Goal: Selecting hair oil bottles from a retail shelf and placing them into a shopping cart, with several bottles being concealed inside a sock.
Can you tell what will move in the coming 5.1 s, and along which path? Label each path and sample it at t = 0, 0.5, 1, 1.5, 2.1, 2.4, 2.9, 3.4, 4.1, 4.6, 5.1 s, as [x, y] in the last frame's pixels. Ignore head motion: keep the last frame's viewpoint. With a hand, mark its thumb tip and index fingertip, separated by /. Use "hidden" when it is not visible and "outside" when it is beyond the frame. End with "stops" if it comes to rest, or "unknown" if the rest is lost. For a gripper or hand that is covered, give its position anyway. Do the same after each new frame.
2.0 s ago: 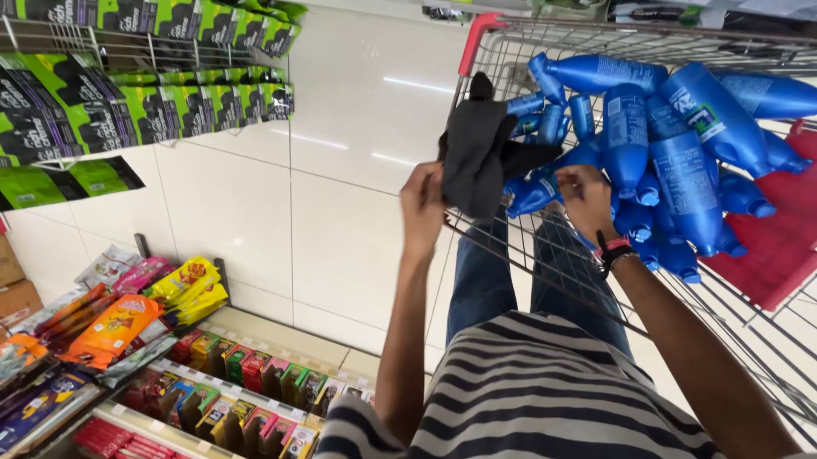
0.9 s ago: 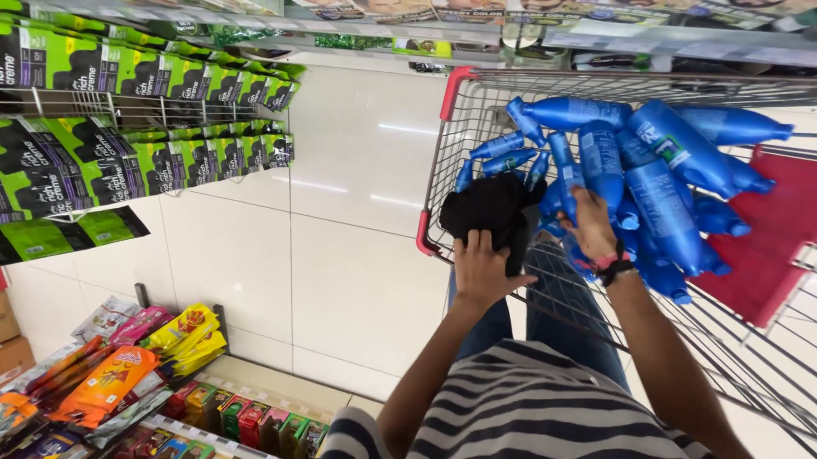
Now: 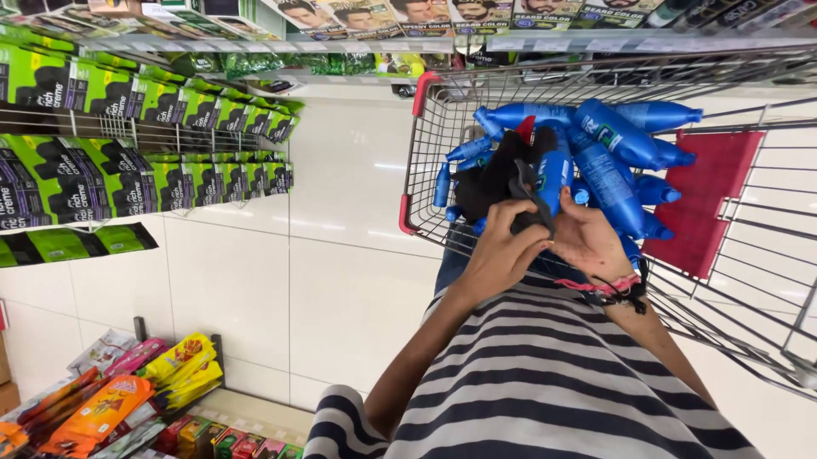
dark grey sock with red patch: [500, 181] [497, 196] [506, 210] [510, 209] [510, 202] [506, 207] [509, 212] [516, 193] [512, 213] [505, 197] [506, 202]
small blue hair oil bottle: [553, 172] [544, 202] [548, 217] [552, 224] [554, 226] [553, 224] [553, 227] [553, 239] [578, 223] [562, 231] [559, 242]
left hand: [545, 244]/[542, 234] [542, 233]/[544, 224] [553, 255]/[556, 244] [551, 255]/[565, 248] [541, 235]/[549, 226] [546, 258]/[562, 250] [552, 265]/[569, 257] [519, 206]/[523, 197] [563, 254]/[576, 247] [541, 216]/[546, 207] [551, 233]/[556, 225]
right hand: [564, 188]/[535, 186] [555, 216]/[536, 199] [569, 221]/[547, 211] [574, 225]/[553, 224] [576, 225]/[548, 217] [574, 224]/[557, 223] [577, 227]/[559, 220] [568, 239]/[550, 199] [592, 210]/[577, 200] [575, 223]/[563, 195] [576, 217]/[551, 205]

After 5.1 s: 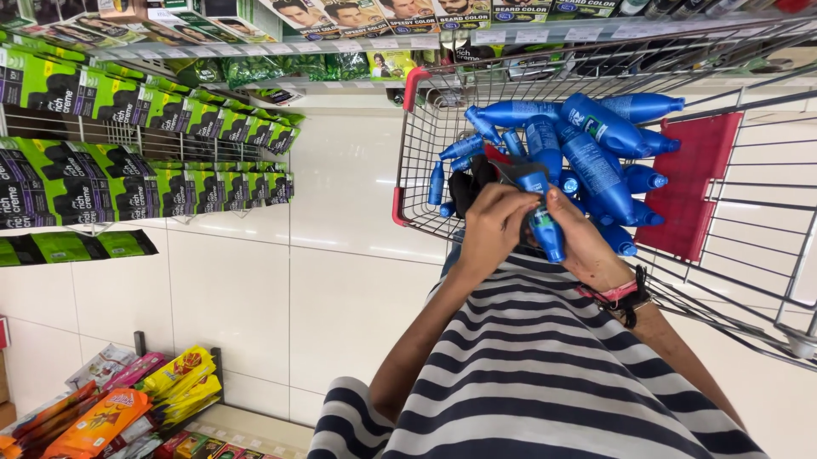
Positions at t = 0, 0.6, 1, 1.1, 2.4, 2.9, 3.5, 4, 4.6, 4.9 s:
dark grey sock with red patch: [485, 175] [501, 167] [491, 172] [490, 172] [470, 171] [476, 178] [488, 180] [488, 182] [476, 175] [466, 163]
small blue hair oil bottle: [541, 218] [540, 227] [537, 228] [538, 228] [530, 216] [549, 205] [547, 191] [546, 192] [531, 176] [520, 159]
left hand: [529, 203]/[533, 194] [510, 194]/[516, 186] [509, 199]/[515, 192] [506, 201]/[511, 194] [510, 208]/[511, 200] [514, 208]/[514, 202] [526, 207]/[527, 198] [505, 196]/[506, 189] [518, 191]/[513, 171] [504, 177]/[510, 149]
right hand: [556, 191]/[532, 184] [538, 215]/[525, 199] [530, 230]/[521, 204] [532, 227]/[523, 202] [524, 233]/[515, 197] [552, 191]/[543, 178] [575, 181]/[555, 175] [568, 186]/[551, 183] [565, 178]/[561, 177] [529, 184]/[541, 147]

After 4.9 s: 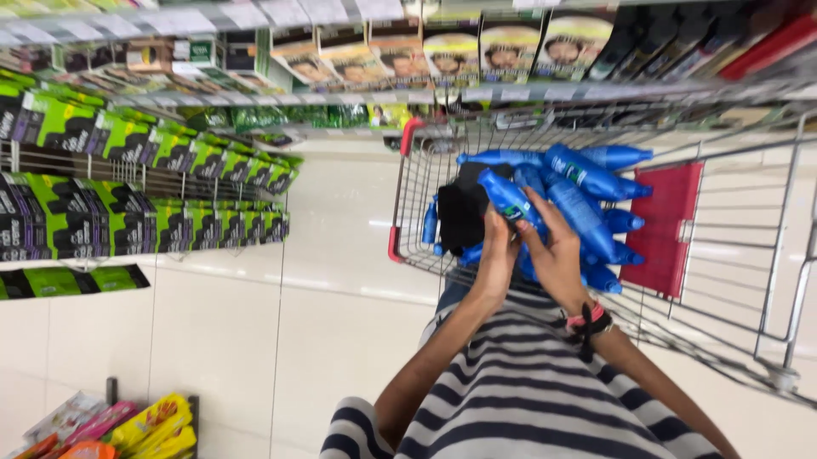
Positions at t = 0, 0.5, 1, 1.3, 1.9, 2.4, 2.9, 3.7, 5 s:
dark grey sock with red patch: [462, 210] [462, 210] [462, 210] [462, 210] [462, 210] [462, 210] [462, 210] [462, 210] [410, 237]
small blue hair oil bottle: [511, 201] outside hidden hidden hidden hidden hidden hidden hidden
left hand: [497, 217]/[501, 193] [529, 193]/outside unknown
right hand: [519, 224]/[529, 192] [622, 45]/outside unknown

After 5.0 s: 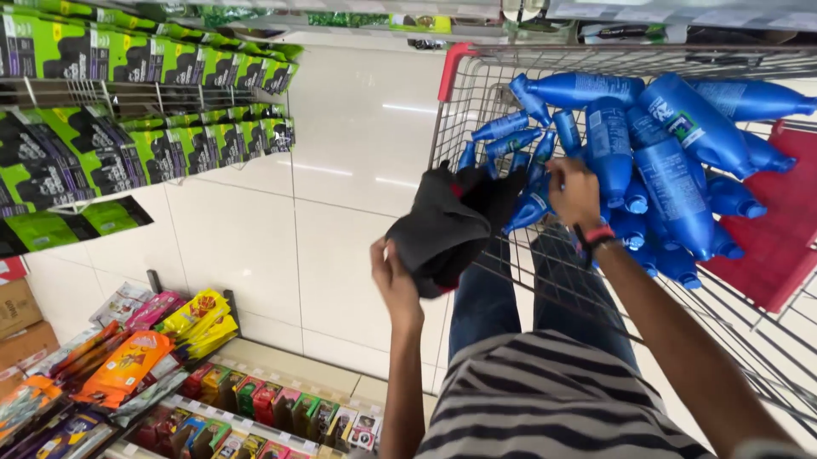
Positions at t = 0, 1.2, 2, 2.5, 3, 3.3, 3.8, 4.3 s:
dark grey sock with red patch: [453, 227] [559, 189] [649, 269] [629, 228] [620, 220] [644, 236] [585, 217] [596, 261]
small blue hair oil bottle: [534, 204] hidden [646, 384] [640, 316] [657, 237] [628, 207] [703, 288] [666, 245]
left hand: [394, 244]/[404, 238] [583, 279]/[602, 268] [698, 319]/[671, 258] [596, 237]/[630, 219] [627, 266]/[607, 199] [644, 274]/[627, 231] [573, 224]/[613, 216] [592, 246]/[599, 241]
right hand: [554, 169]/[549, 163] [548, 270]/[573, 240] [700, 346]/[707, 265] [627, 329]/[726, 273] [674, 310]/[674, 255] [663, 301]/[670, 241] [653, 289]/[675, 266] [610, 262]/[675, 231]

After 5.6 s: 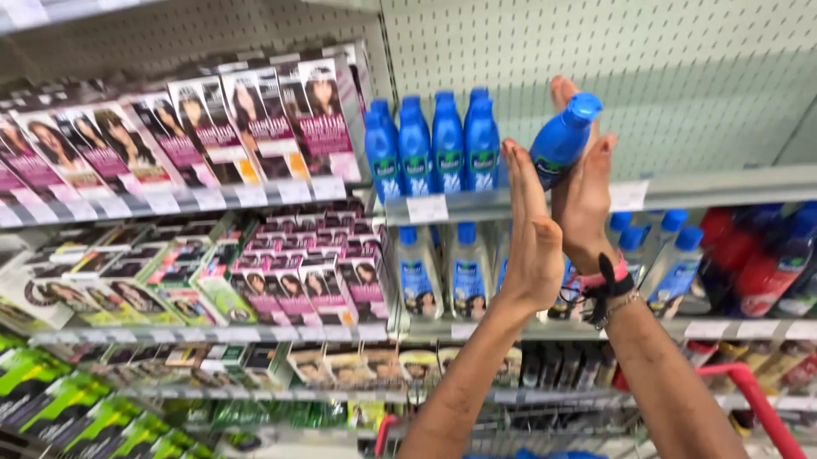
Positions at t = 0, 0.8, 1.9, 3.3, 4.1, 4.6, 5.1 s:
small blue hair oil bottle: [562, 140] [525, 126] [521, 142] hidden hidden hidden hidden
left hand: [545, 226]/[515, 147] [545, 151]/[505, 145] [522, 154]/[524, 187] outside outside outside outside
right hand: [611, 149]/[574, 87] [546, 102]/[506, 111] [556, 111]/[538, 151] outside outside outside outside

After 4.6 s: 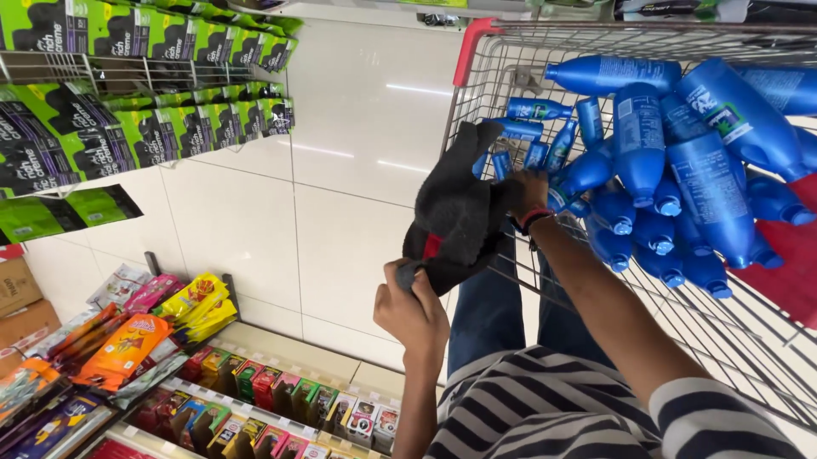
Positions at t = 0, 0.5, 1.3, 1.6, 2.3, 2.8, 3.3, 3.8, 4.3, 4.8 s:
dark grey sock with red patch: [457, 214] [468, 215] [616, 278] [651, 299] [664, 275] [655, 301] [682, 312] [658, 276] [667, 295] [695, 303]
small blue hair oil bottle: hidden [539, 207] [626, 379] [630, 369] [640, 345] [685, 372] [653, 343] [659, 372] [732, 304] [729, 335]
left hand: [418, 267]/[412, 266] [400, 268]/[430, 275] [649, 313]/[620, 243] [615, 275]/[615, 231] [619, 276]/[638, 254] [641, 319]/[638, 305] [645, 333]/[651, 296] [624, 287]/[624, 275] [658, 336]/[664, 278] [666, 346]/[674, 288]
right hand: [504, 187]/[509, 184] [531, 185]/[535, 167] [730, 338]/[655, 271] [639, 379]/[673, 296] [628, 367]/[642, 311] [651, 388]/[722, 348] [640, 374]/[659, 310] [682, 408]/[638, 345] [691, 381]/[733, 316] [666, 377]/[727, 328]

